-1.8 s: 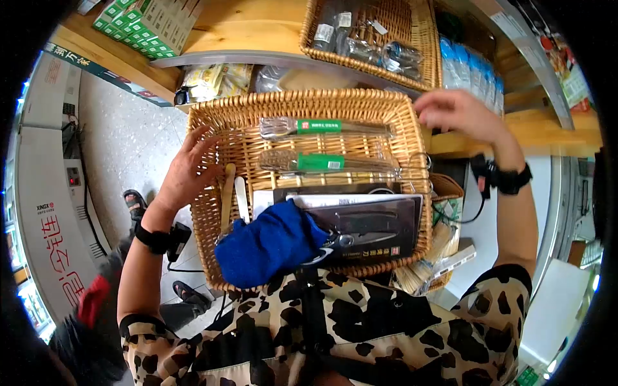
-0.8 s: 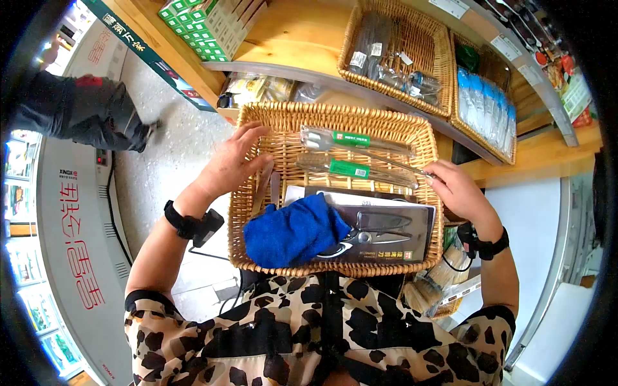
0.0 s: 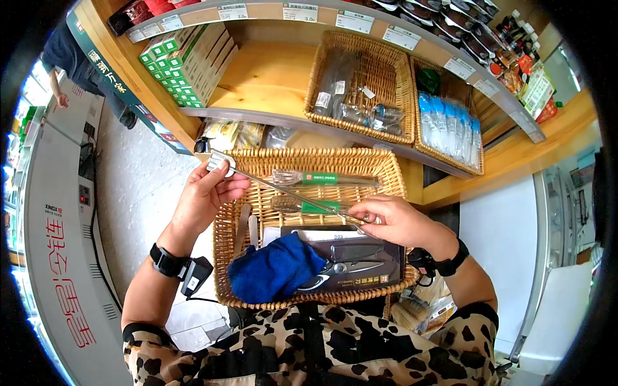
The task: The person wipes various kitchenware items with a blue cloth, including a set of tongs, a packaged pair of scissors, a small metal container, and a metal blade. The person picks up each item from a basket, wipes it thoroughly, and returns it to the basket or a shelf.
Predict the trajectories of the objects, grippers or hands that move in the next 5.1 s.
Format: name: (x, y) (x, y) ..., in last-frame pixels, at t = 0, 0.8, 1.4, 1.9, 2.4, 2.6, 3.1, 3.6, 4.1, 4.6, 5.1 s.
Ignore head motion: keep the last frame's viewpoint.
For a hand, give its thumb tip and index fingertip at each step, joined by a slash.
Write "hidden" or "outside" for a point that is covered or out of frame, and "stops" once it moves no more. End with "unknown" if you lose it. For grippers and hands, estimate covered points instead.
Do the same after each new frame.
large wicker basket: (314, 220) (311, 219) (308, 207) (304, 206) (309, 212) (306, 216) (309, 223) (308, 224) (304, 226) (301, 225) (294, 226)
thin metal tongs: (288, 191) (386, 111) (363, 74) (354, 78) hidden hidden hidden hidden hidden hidden hidden
slotted tongs with green label: (324, 179) (324, 179) (324, 179) (324, 179) (324, 179) (324, 179) (324, 178) (317, 178) (295, 178) (281, 185) (281, 190)
left hand: (222, 162)/(231, 162) (232, 204)/(223, 173) (227, 203)/(224, 174) (227, 200)/(226, 174) (224, 206)/(227, 179) (225, 204)/(227, 178) (226, 203)/(229, 178) (228, 204)/(227, 178) (230, 176)/(231, 162) (214, 169)/(222, 160) (215, 167)/(223, 157)
right hand: (363, 227)/(353, 211) (381, 119)/(384, 117) (363, 90)/(368, 93) (351, 93)/(360, 95) (360, 86)/(362, 84) (361, 118)/(356, 116) (372, 188)/(364, 179) (367, 181)/(369, 180) (362, 191)/(359, 185) (350, 209)/(340, 192) (352, 225)/(345, 216)

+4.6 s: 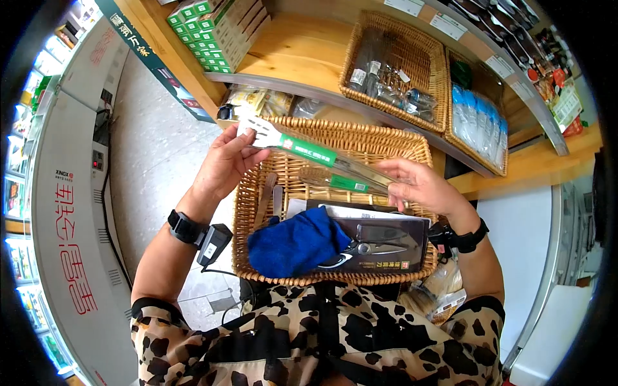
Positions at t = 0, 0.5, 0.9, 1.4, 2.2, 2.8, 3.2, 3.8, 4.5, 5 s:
large wicker basket: (334, 199) (329, 198) (338, 197) (342, 196) (341, 180) (340, 182) (342, 183) (340, 193) (339, 202) (345, 200)
slotted tongs with green label: (317, 154) (318, 159) (348, 120) (432, 61) (432, 67) stops
steel tongs with green label: (351, 183) (351, 183) (351, 183) (351, 183) (351, 183) (351, 183) (351, 183) (351, 183) (351, 183) (352, 165)
left hand: (247, 131)/(256, 123) (250, 128)/(259, 119) (250, 134)/(256, 128) (256, 171)/(254, 141) (255, 168)/(258, 144) (255, 170)/(258, 147) (255, 170)/(258, 148) (251, 171)/(252, 149) (254, 167)/(256, 149) (273, 166)/(267, 132)
right hand: (389, 187)/(378, 169) (388, 204)/(380, 194) (418, 162)/(404, 163) (439, 78)/(440, 89) (427, 83)/(435, 87) (426, 85)/(434, 82) (427, 91)/(433, 90) (431, 88)/(428, 86) (400, 198)/(396, 186) (417, 186)/(407, 174)

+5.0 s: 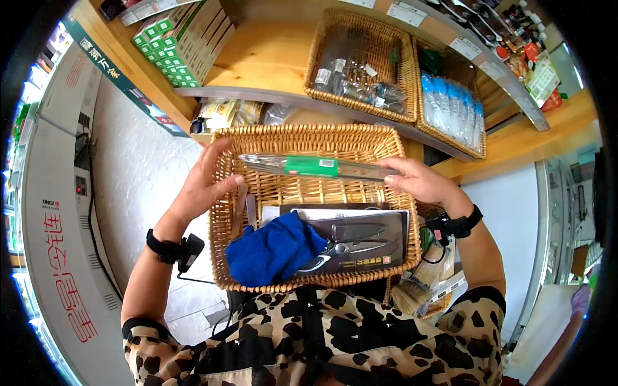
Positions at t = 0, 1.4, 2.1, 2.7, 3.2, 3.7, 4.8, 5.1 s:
large wicker basket: (314, 203) (315, 197) (311, 183) (311, 187) (309, 203) (305, 207) (308, 206) (312, 205)
steel tongs with green label: (319, 167) (401, 55) (390, 52) (386, 55) hidden hidden (384, 61) (384, 61)
blue cloth: (273, 250) (273, 250) (273, 250) (273, 250) (273, 250) (273, 250) (247, 217) (253, 219)
packaged kitchen scissors: (348, 242) (348, 242) (348, 242) (348, 242) (348, 242) (344, 245) (334, 244) (336, 244)
left hand: (238, 178)/(230, 144) (225, 184)/(223, 159) (223, 184)/(224, 160) (222, 185)/(225, 160) (223, 182)/(225, 163) (270, 251)/(268, 208) (231, 233)/(227, 203) (240, 239)/(238, 205)
right hand: (386, 180)/(375, 169) (405, 74)/(410, 86) (388, 69)/(398, 71) (388, 77)/(392, 76) (387, 211)/(377, 189) (381, 233)/(379, 205) (367, 252)/(364, 212) (371, 253)/(367, 219)

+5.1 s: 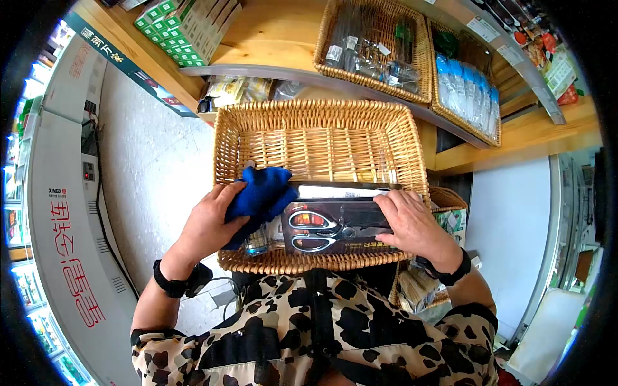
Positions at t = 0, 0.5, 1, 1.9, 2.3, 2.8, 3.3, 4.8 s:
large wicker basket: (321, 183) (320, 188) (315, 199) (325, 191) (320, 190) (308, 202) (317, 192) (367, 170)
blue cloth: (259, 198) (264, 193) (227, 175) stops
packaged kitchen scissors: (346, 226) (358, 217) (336, 140) (298, 152) (273, 130) (282, 112) (278, 128) (288, 150)
left hand: (244, 218)/(242, 183) (275, 221)/(269, 164) (265, 169)/(275, 154) (267, 190)/(275, 172) (246, 168)/(251, 154) (251, 163)/(257, 146) (252, 183)/(257, 165) (284, 192)/(291, 174)
right hand: (382, 237)/(379, 200) (414, 229)/(413, 183) (429, 142)/(444, 94) (321, 177)/(309, 160) (299, 192)/(291, 173) (301, 176)/(293, 141) (297, 196)/(287, 167) (325, 211)/(319, 197)

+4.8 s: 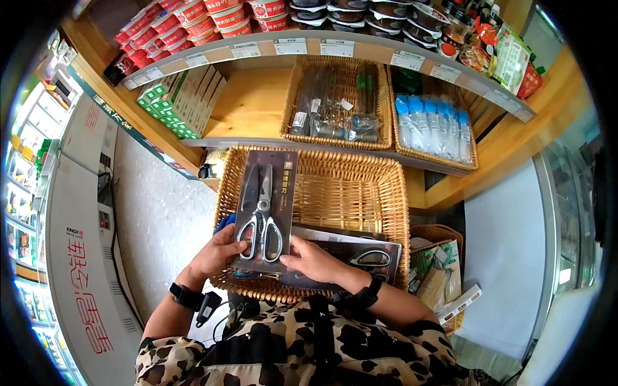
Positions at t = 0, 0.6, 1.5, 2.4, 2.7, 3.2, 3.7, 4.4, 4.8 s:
large wicker basket: (314, 222) (275, 221) (279, 203) (286, 197) (284, 200) (281, 202) (281, 203) (246, 212) (261, 216)
slotted tongs with green label: (370, 87) (370, 87) (370, 87) (374, 85) (343, 77) (325, 80) (322, 87) stops
steel tongs with green label: (361, 87) (361, 87) (361, 87) (367, 85) (336, 78) (318, 83) (313, 88) stops
packaged kitchen scissors: (265, 210) (239, 220) (238, 216) (243, 215) (245, 215) (244, 217) (244, 216) (239, 158) (259, 153)
left hand: (247, 243)/(253, 230) (224, 251)/(230, 239) (225, 251)/(226, 237) (231, 248)/(232, 235) (231, 247)/(232, 235) (232, 252)/(234, 239) (231, 252)/(233, 239) (226, 195)/(233, 182) (246, 179)/(253, 171)
right hand: (280, 257)/(279, 246) (346, 138)/(346, 137) (386, 97)/(389, 97) (367, 95)/(376, 99) (340, 91)/(349, 95) (320, 100)/(332, 100) (325, 89)/(332, 89) (261, 200)/(260, 193) (279, 193)/(275, 182)

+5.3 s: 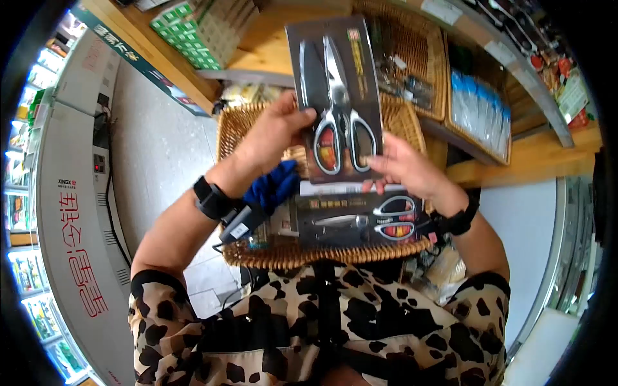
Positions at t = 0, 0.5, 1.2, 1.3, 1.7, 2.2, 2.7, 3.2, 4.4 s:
large wicker basket: (322, 181) (330, 184) (339, 157) (341, 153) (340, 147) (341, 152) (340, 160) (338, 180) (325, 182)
packaged kitchen scissors: (338, 98) (367, 93) (425, 54) (423, 54) (416, 56) (416, 58) (414, 63) stops
left hand: (313, 113)/(321, 103) (291, 138)/(294, 116) (275, 114)/(279, 107) (288, 125)/(293, 119) (309, 152)/(314, 147) (314, 163)/(322, 156) (323, 186)/(331, 177) (324, 190)/(326, 184) (323, 183)/(324, 183)
right hand: (368, 156)/(360, 142) (405, 133)/(397, 125) (434, 65)/(436, 66) (433, 63)/(434, 65) (424, 64)/(431, 65) (424, 71)/(427, 72) (446, 76)/(442, 73) (432, 193)/(427, 181) (405, 218)/(407, 186)

